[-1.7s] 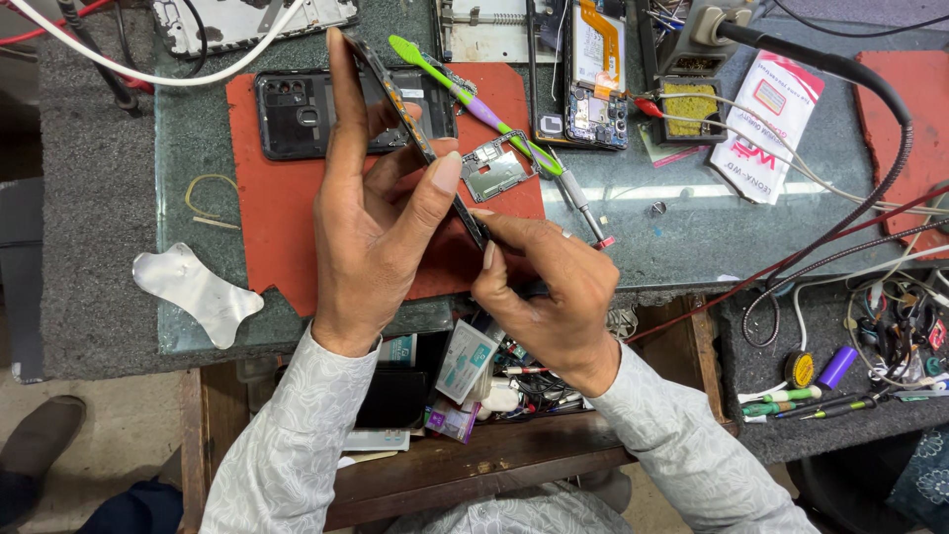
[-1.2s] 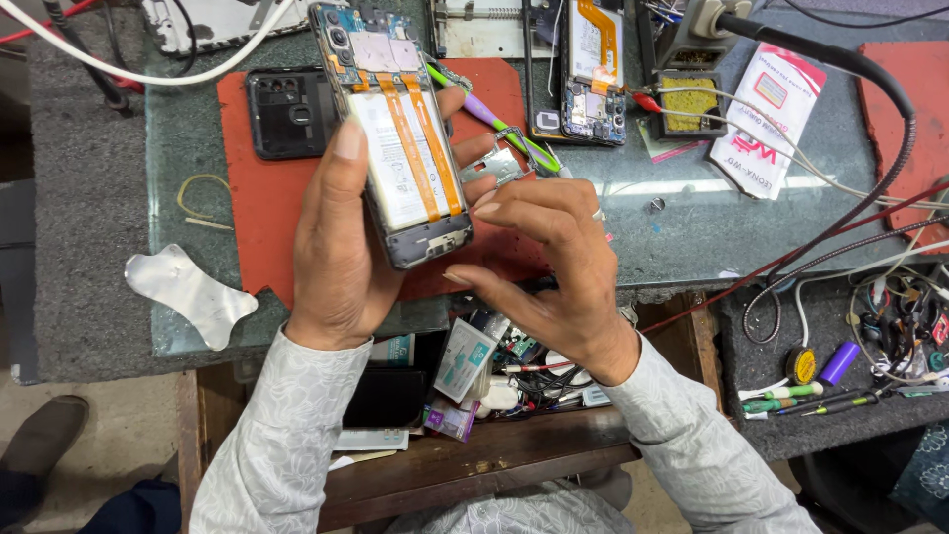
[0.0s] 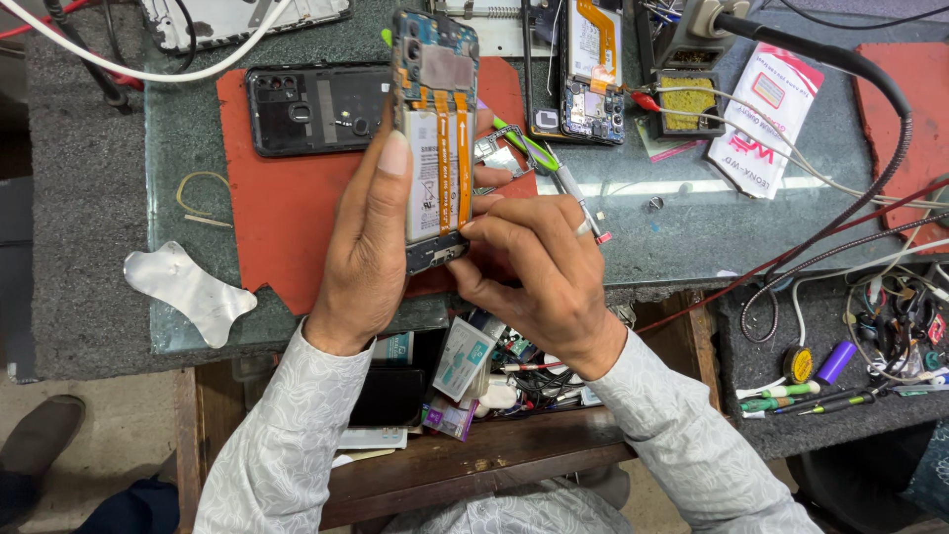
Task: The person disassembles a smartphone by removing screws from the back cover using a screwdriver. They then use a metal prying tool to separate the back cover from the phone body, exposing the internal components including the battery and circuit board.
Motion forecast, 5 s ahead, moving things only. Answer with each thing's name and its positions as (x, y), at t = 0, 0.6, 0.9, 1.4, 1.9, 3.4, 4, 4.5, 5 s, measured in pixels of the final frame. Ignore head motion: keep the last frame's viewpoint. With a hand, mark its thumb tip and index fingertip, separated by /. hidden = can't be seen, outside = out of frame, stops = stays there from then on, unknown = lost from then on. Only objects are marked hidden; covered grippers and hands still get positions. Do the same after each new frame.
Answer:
opened smartphone with cracked screen: (434, 144) (456, 155) (436, 143) (211, 129) (266, 114) (475, 194) (375, 132) (387, 138) (388, 141)
small black phone speaker cover: (436, 252) (445, 260) (442, 267) (446, 170) hidden (350, 95) hidden hidden hidden
left hand: (384, 150)/(443, 92) (417, 164)/(435, 83) (386, 153)/(412, 80) (142, 167)/(197, 71) (176, 135)/(272, 48) (438, 189)/(497, 159) (327, 130)/(376, 69) (356, 144)/(334, 47) (374, 150)/(346, 51)
right hand: (456, 256)/(473, 224) (462, 273)/(486, 232) (474, 270)/(487, 251) (467, 151)/(467, 138) (403, 118)/(379, 92) (486, 200)/(500, 148) (459, 224)/(455, 200) (452, 223)/(449, 202) (460, 217)/(456, 200)

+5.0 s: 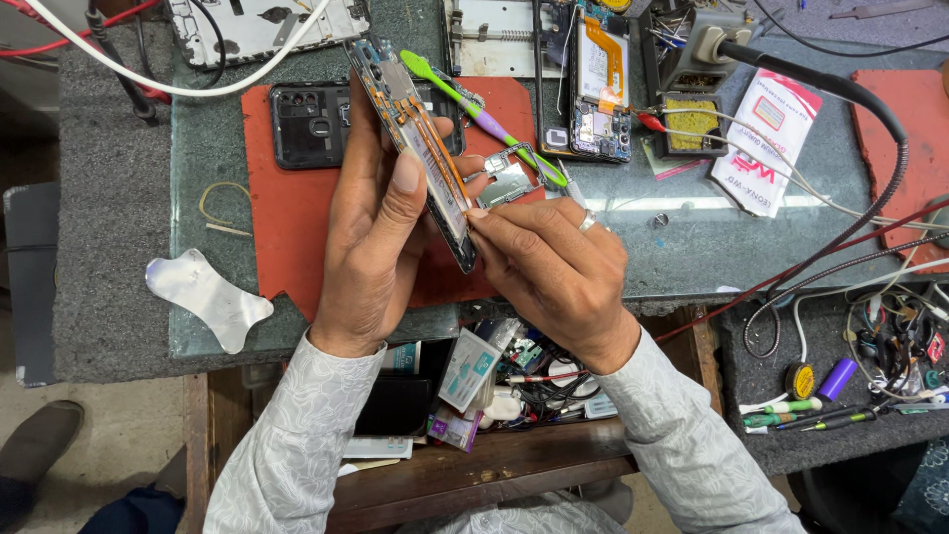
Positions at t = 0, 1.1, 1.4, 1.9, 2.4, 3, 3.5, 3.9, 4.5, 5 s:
opened smartphone with cracked screen: (414, 156) (416, 149) (418, 128) (401, 159) (425, 177) (415, 188) (429, 135) (421, 153) (414, 163) (408, 163)
left hand: (405, 165)/(376, 70) (406, 169)/(372, 86) (335, 149)/(361, 64) (319, 152)/(429, 111) (363, 173)/(436, 147) (381, 169)/(423, 156) (362, 170)/(438, 126) (350, 147)/(451, 123) (337, 140)/(452, 121) (325, 132)/(440, 111)
right hand: (479, 230)/(478, 213) (480, 238)/(492, 202) (500, 231)/(491, 182) (471, 255)/(461, 218) (570, 308)/(594, 307) (750, 370)/(777, 364) (729, 396)/(753, 344) (727, 415)/(746, 370) (772, 405)/(775, 401) (935, 443)/(908, 441)

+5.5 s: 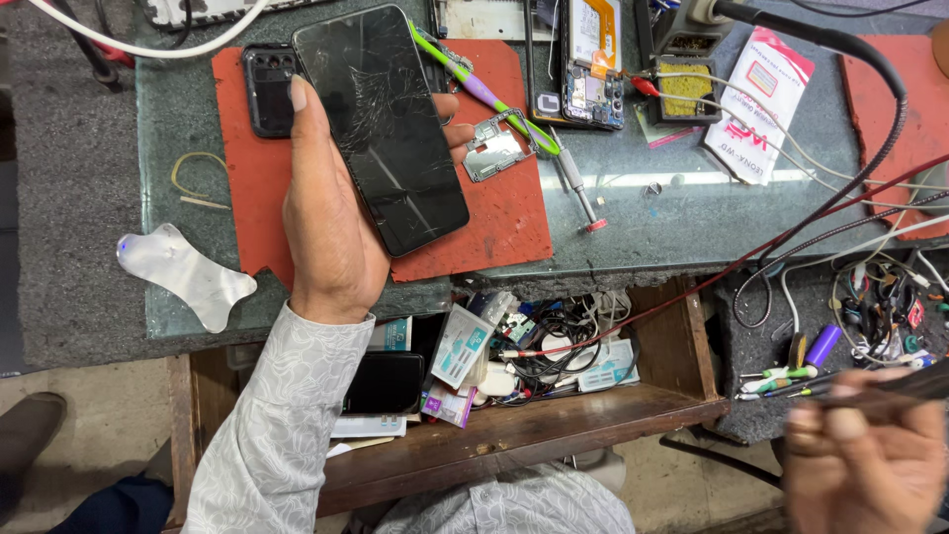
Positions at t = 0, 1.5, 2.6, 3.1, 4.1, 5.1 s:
opened smartphone with cracked screen: (381, 131) (471, 178) (490, 174) (494, 179) (494, 177) (410, 214)
thin black and orange prying sheet: (893, 389) (769, 190) (634, 312) (642, 311) (749, 249) (631, 1)
left hand: (287, 94)/(409, 74) (404, 149)/(506, 115) (428, 177)/(518, 125) (431, 199)/(522, 125) (431, 197)/(516, 117) (427, 202)/(416, 163)
right hand: (846, 421)/(865, 409) (559, 131)/(581, 122) (544, 205)/(574, 138) (556, 200)/(580, 141) (554, 143)/(586, 139) (673, 81)/(765, 17)

